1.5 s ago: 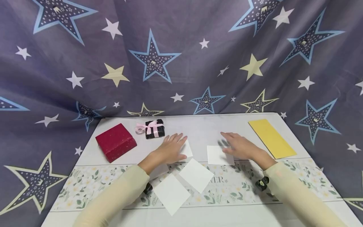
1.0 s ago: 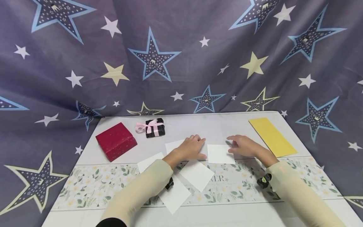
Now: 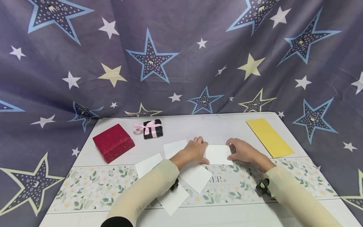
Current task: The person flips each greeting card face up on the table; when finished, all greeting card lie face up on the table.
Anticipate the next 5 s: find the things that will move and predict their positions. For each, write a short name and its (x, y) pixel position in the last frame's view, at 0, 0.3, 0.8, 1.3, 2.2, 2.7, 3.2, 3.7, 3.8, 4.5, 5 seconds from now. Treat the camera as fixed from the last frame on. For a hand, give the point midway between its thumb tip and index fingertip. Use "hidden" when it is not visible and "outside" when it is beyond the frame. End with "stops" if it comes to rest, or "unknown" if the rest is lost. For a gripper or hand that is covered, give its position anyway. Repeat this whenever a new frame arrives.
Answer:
white greeting card with calligraphy: (219, 154) (219, 152) (221, 146) (220, 144) (221, 148) stops
left hand: (204, 153) (206, 147) (206, 142) (206, 142) (209, 147) (210, 146) (210, 147) (207, 146) (203, 146) (186, 163) (186, 165)
right hand: (222, 151) (224, 147) (227, 146) (229, 143) (225, 145) (225, 144) (225, 145) (225, 142) (224, 143) (205, 167) (203, 173)

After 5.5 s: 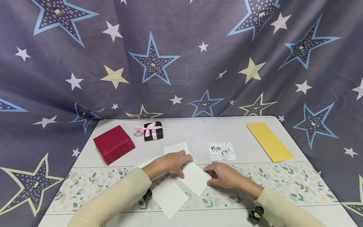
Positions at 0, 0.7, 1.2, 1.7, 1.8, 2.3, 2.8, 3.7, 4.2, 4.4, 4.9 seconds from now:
white greeting card with calligraphy: (195, 178) (195, 178) (195, 179) (194, 177) (194, 176) (196, 162) (198, 157) (206, 160) (217, 165) (221, 167) (228, 171)
left hand: (185, 169) (186, 168) (188, 167) (187, 166) (186, 164) (183, 157) (184, 155) (194, 159) (204, 164) (208, 166) (215, 169)
right hand: (201, 176) (199, 177) (200, 174) (200, 172) (200, 172) (202, 164) (207, 156) (211, 156) (219, 160) (223, 162) (229, 166)

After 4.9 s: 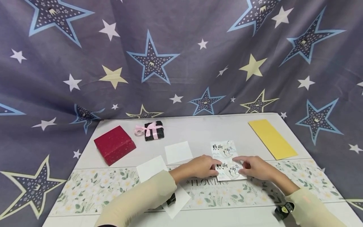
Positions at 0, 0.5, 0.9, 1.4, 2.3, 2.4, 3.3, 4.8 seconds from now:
left hand: (217, 168) (218, 169) (218, 170) (218, 171) (218, 171) (217, 171) (189, 153) (164, 152)
right hand: (231, 165) (232, 166) (233, 166) (233, 168) (233, 166) (233, 166) (213, 151) (183, 147)

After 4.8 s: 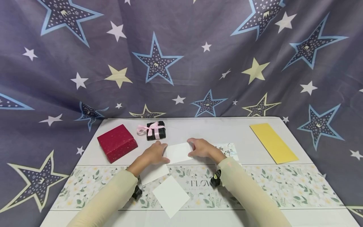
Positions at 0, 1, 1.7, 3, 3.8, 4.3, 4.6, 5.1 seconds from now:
white greeting card with calligraphy: (179, 153) (179, 151) (180, 146) (190, 146) (196, 150) stops
left hand: (165, 152) (165, 151) (166, 142) (178, 144) (185, 148) stops
right hand: (184, 147) (185, 147) (189, 147) (196, 144) (199, 147) (199, 149) stops

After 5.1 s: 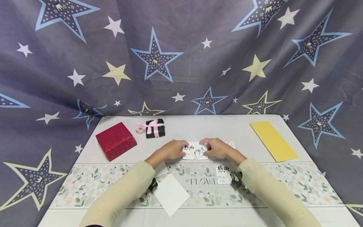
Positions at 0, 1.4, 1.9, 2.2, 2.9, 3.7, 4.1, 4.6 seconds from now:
left hand: (184, 149) (171, 157) (163, 173) (162, 180) stops
right hand: (197, 148) (194, 155) (184, 175) (182, 184) (179, 189) (179, 189) (179, 188) (178, 186)

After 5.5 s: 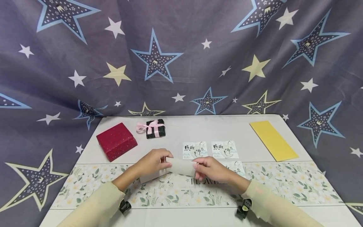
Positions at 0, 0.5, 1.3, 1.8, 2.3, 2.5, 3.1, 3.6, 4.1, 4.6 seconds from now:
white greeting card with calligraphy: (182, 167) (187, 161) (195, 165) (197, 172) stops
left hand: (169, 163) (172, 159) (183, 166) (185, 172) (185, 173) (185, 173) (185, 173) (182, 169) (163, 161) (144, 165)
right hand: (187, 166) (195, 161) (200, 163) (200, 168) (199, 170) (199, 170) (199, 170) (198, 164) (188, 160) (174, 159)

